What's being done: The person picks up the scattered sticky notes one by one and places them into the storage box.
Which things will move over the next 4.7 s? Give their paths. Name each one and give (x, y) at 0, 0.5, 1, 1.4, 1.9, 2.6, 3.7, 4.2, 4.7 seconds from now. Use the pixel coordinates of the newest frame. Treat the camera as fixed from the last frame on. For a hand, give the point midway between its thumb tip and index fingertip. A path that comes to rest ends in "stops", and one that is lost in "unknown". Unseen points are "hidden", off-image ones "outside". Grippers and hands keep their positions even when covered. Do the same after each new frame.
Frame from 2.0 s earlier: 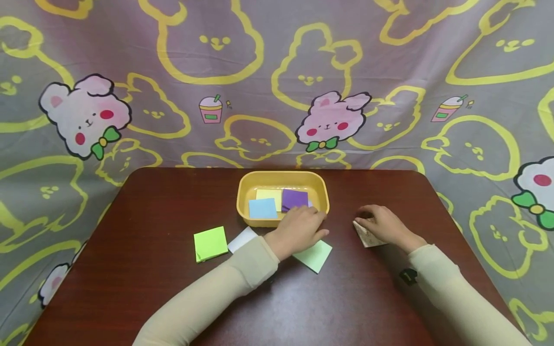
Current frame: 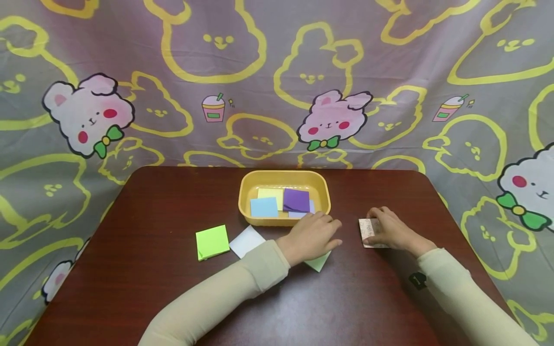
beige patterned sticky note pad: (374, 233) (377, 233) (378, 231) (377, 228) (377, 224) (376, 218) (373, 213) (370, 212) (367, 211)
left hand: (340, 235) (340, 238) (341, 237) (342, 237) (342, 234) (342, 228) (340, 222) (338, 219) (335, 217)
right hand: (366, 232) (368, 229) (370, 220) (370, 216) (370, 211) (369, 205) (367, 200) (363, 199) (360, 198)

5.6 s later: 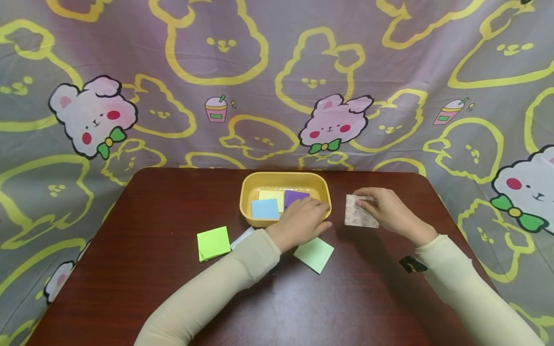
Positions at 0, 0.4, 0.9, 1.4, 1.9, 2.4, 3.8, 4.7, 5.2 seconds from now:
beige patterned sticky note pad: (362, 211) (359, 211) (353, 207) (348, 205) (345, 203) (340, 201) (316, 199) (305, 204) (302, 207)
left hand: (329, 218) (328, 217) (324, 213) (320, 211) (317, 210) (314, 210) (302, 202) (290, 206) (286, 208)
right hand: (356, 199) (353, 199) (347, 196) (342, 194) (338, 192) (333, 190) (311, 188) (301, 194) (298, 199)

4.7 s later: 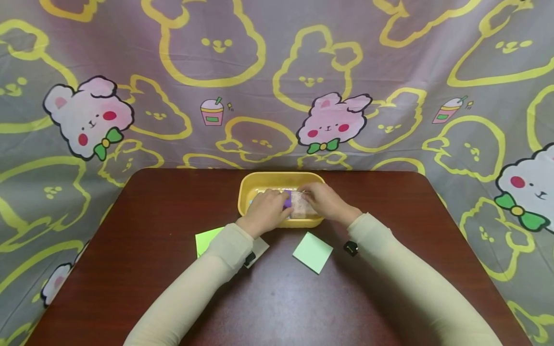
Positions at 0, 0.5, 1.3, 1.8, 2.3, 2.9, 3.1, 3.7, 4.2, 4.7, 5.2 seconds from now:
left hand: (289, 206) (285, 208) (285, 205) (285, 204) (285, 203) (280, 203) (278, 203) (272, 204) (261, 204) (248, 205) (236, 210)
right hand: (300, 194) (297, 199) (292, 199) (294, 201) (291, 200) (290, 205) (289, 207) (283, 213) (277, 219) (272, 227) (265, 236)

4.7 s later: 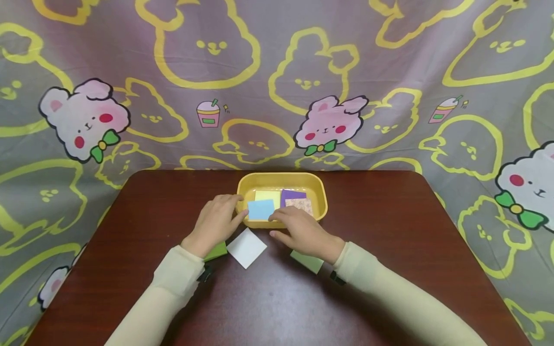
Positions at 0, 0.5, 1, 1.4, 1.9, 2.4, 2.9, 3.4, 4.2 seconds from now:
neon green sticky note pad: (209, 245) (209, 245) (209, 245) (209, 245) (209, 247) (209, 246) (209, 243) (208, 243) (209, 231)
left hand: (245, 206) (233, 211) (224, 222) (219, 232) (218, 241) (217, 242) (214, 236) (210, 229) (212, 216)
right hand: (269, 228) (262, 237) (258, 248) (256, 252) (255, 253) (254, 252) (252, 250) (249, 250) (246, 244)

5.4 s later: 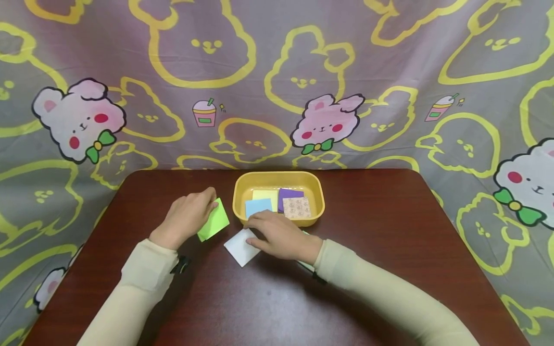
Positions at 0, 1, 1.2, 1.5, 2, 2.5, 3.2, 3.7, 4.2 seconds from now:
neon green sticky note pad: (211, 220) (221, 207) (225, 205) (229, 201) (238, 197) (244, 194) (253, 196) (258, 201) (261, 205)
left hand: (213, 205) (223, 192) (228, 189) (232, 186) (240, 182) (246, 179) (258, 182) (261, 188) (266, 195)
right hand: (245, 235) (248, 230) (250, 228) (253, 224) (259, 219) (265, 211) (271, 204) stops

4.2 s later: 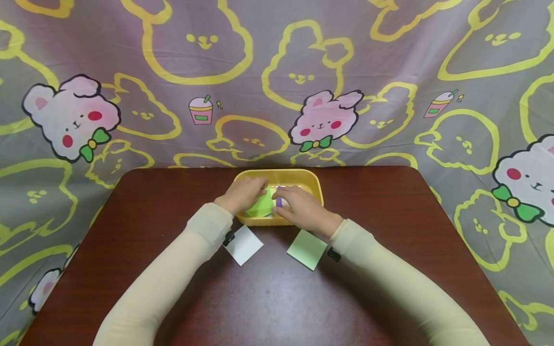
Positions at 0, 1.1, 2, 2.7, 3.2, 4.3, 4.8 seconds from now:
left hand: (264, 193) (265, 194) (268, 191) (271, 187) (271, 188) (281, 204) (287, 210)
right hand: (272, 205) (273, 204) (274, 203) (277, 201) (280, 202) (292, 208) (296, 213)

